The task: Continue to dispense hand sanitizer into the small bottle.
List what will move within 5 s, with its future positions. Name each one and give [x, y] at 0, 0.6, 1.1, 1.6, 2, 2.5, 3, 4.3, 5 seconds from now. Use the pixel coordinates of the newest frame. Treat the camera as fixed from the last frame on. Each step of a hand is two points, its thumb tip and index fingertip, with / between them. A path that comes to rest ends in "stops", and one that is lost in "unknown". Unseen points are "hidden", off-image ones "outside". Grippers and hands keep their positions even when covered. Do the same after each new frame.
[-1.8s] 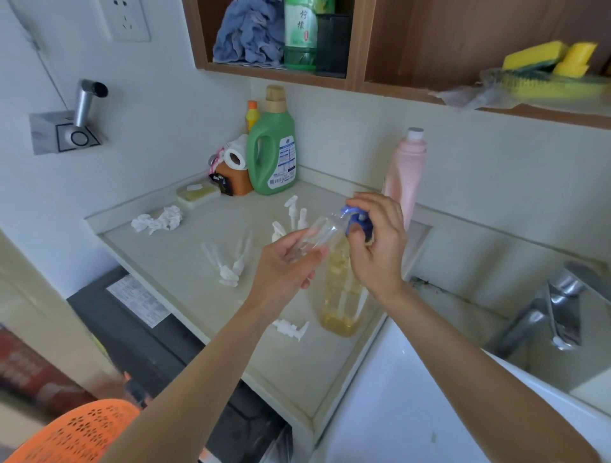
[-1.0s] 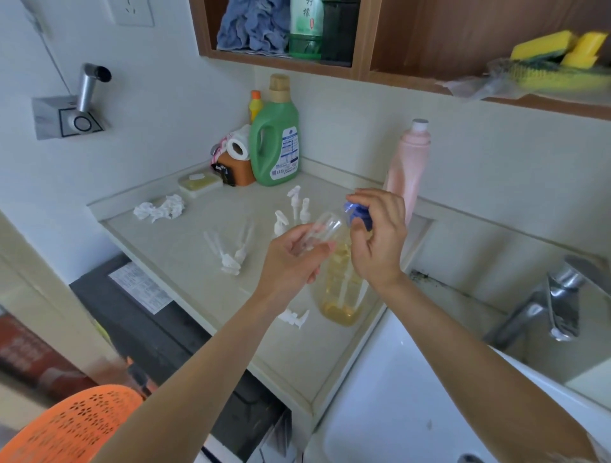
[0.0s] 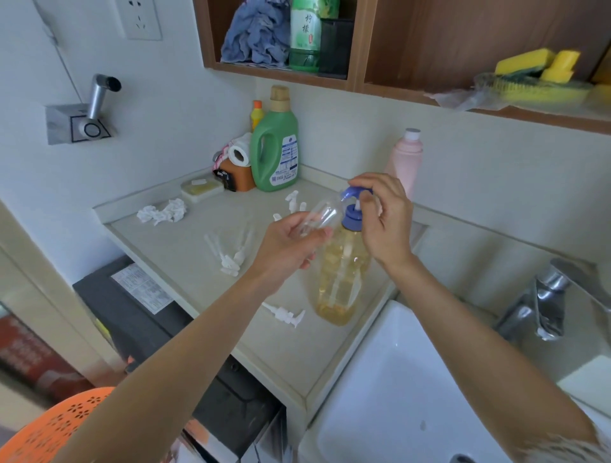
small clear plastic bottle: [315, 221] [314, 231] [310, 231] [316, 223] [310, 226] [310, 235] [317, 237] [297, 239] [242, 243]
left hand: [331, 228]/[327, 215] [329, 239]/[326, 228] [323, 236]/[320, 224] [327, 241]/[320, 207] [323, 243]/[315, 216] [325, 247]/[319, 229] [328, 222]/[333, 224] [309, 232]/[316, 225] [237, 241]/[269, 218]
right hand: [369, 188]/[352, 183] [361, 206]/[347, 197] [348, 215]/[338, 201] [352, 211]/[348, 191] [354, 217]/[347, 187] [342, 226]/[345, 205] [353, 204]/[351, 191] [363, 194]/[354, 180] [225, 173]/[236, 187]

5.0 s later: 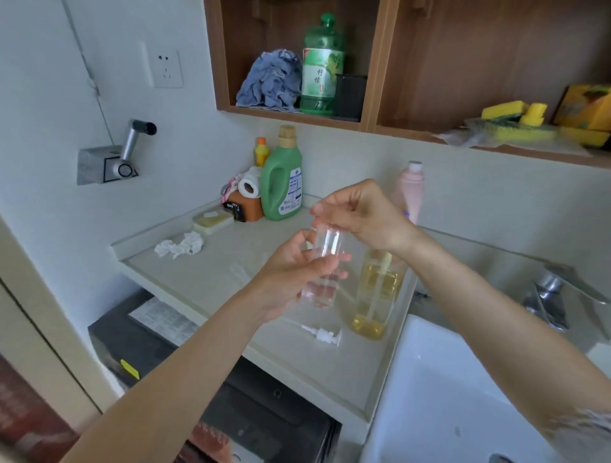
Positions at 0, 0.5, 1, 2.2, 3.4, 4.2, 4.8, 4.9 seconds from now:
small clear plastic bottle: [325, 265] [326, 237] [339, 213] [353, 251] [358, 242] [361, 250] [358, 243] [359, 244]
left hand: [344, 261]/[331, 243] [336, 253]/[330, 233] [318, 259]/[318, 226] [362, 269]/[353, 250] [362, 254]/[366, 243] [358, 238]/[368, 240] [357, 237]/[364, 233] [359, 237]/[366, 234]
right hand: [310, 207]/[311, 218] [317, 225]/[331, 224] [336, 198]/[339, 182] [409, 216]/[398, 210] [402, 222]/[389, 213] [406, 225]/[391, 218] [411, 209]/[392, 213] [412, 214]/[393, 214]

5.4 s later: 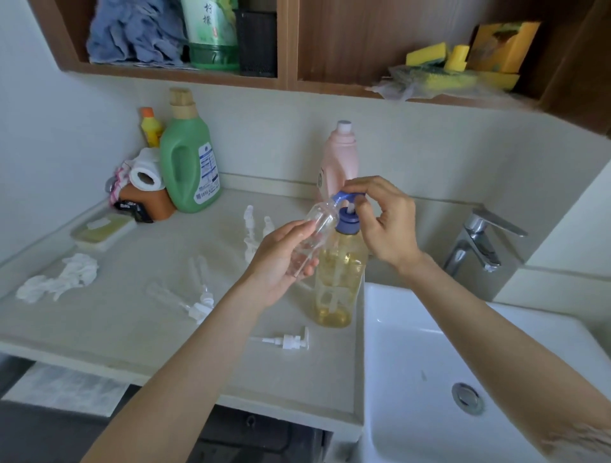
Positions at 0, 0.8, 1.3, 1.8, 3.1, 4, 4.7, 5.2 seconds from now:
small clear plastic bottle: [311, 238] [316, 238] [309, 237] [315, 228] [308, 233] [305, 218] [307, 226] [310, 222]
left hand: [316, 226]/[323, 226] [325, 233]/[330, 228] [323, 249]/[312, 227] [332, 241]/[317, 218] [327, 237]/[313, 221] [325, 225]/[312, 211] [325, 235]/[314, 220] [331, 231]/[317, 217]
right hand: [366, 195]/[346, 189] [359, 197]/[342, 191] [355, 217]/[335, 211] [357, 210]/[345, 192] [351, 212]/[337, 199] [347, 200]/[336, 188] [344, 220]/[332, 205] [352, 208]/[344, 196]

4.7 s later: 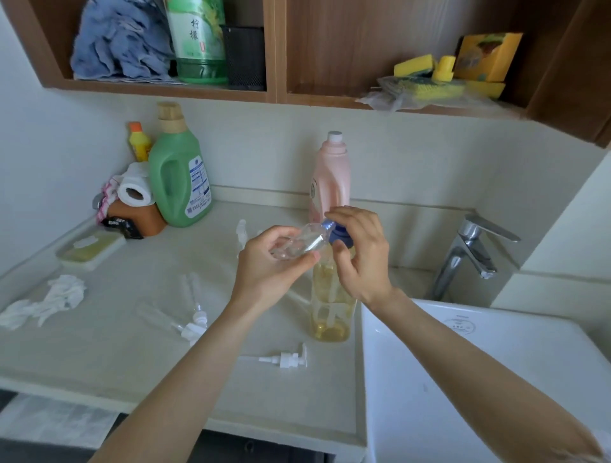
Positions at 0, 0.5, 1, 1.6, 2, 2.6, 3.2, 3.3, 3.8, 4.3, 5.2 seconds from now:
small clear plastic bottle: [301, 242] [304, 238] [301, 235] [306, 237] [305, 251] [310, 254] [313, 246] [311, 251] [311, 248] [310, 264] [311, 262]
left hand: [320, 251]/[308, 236] [326, 247]/[311, 232] [319, 241]/[309, 227] [318, 249]/[308, 231] [318, 264]/[303, 242] [326, 266]/[316, 238] [325, 261]/[313, 252] [323, 264]/[314, 253] [320, 268]/[303, 258] [315, 265]/[316, 261] [320, 275]/[313, 265]
right hand: [339, 234]/[326, 219] [346, 223]/[337, 209] [352, 213]/[335, 202] [354, 209]/[334, 203] [352, 233]/[332, 220] [351, 239]/[335, 216] [347, 224]/[335, 208] [345, 229]/[332, 215] [354, 211]/[335, 203] [348, 234]/[329, 222] [346, 231]/[331, 218]

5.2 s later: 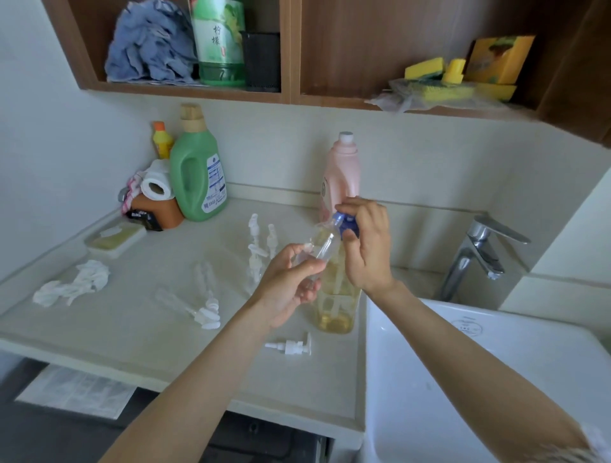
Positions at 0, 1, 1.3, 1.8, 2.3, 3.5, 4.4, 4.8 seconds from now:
small clear plastic bottle: [317, 252] [315, 245] [317, 253] [319, 253] [317, 257] [317, 254] [312, 259] [300, 260]
left hand: [325, 265]/[318, 256] [322, 242]/[328, 245] [322, 250]/[331, 257] [333, 247]/[336, 253] [326, 261]/[322, 260] [317, 252]/[327, 251] [321, 253]/[326, 252] [316, 256]/[317, 249]
right hand: [351, 224]/[337, 212] [362, 203]/[344, 197] [357, 220]/[340, 210] [358, 206]/[340, 199] [359, 227]/[338, 212] [357, 212]/[341, 206] [351, 235]/[338, 215] [350, 231]/[340, 206]

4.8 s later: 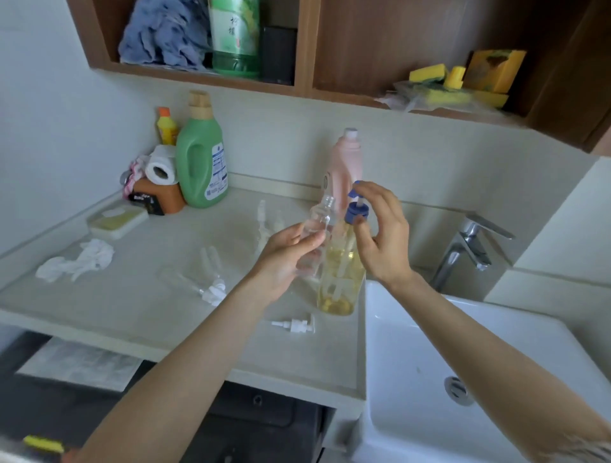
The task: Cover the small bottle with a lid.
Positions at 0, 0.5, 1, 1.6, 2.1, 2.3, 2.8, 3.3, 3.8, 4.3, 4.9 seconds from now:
small clear plastic bottle: [314, 239] [253, 307] [257, 322] [257, 326] [256, 329] [255, 330] [257, 330] [255, 332] [257, 330] [259, 331] [276, 286]
white pump lid with tube: [299, 326] [298, 326] [333, 255] [277, 269] [257, 294] [256, 300] [257, 299] [254, 301] [258, 299] [263, 295] [281, 252]
left hand: [331, 235]/[330, 230] [265, 316]/[263, 292] [272, 318]/[266, 293] [268, 309]/[270, 299] [268, 311]/[267, 297] [267, 312]/[266, 297] [270, 314]/[263, 299] [269, 315]/[265, 301] [270, 314]/[264, 302] [268, 316]/[263, 300] [184, 306]/[201, 274]
right hand: [363, 213]/[353, 190] [299, 330]/[290, 322] [331, 247]/[327, 248] [269, 275]/[267, 266] [245, 306]/[263, 299] [240, 299]/[274, 293] [253, 310]/[267, 297] [239, 305]/[269, 289] [250, 308]/[257, 297] [250, 308]/[272, 308] [276, 264]/[293, 271]

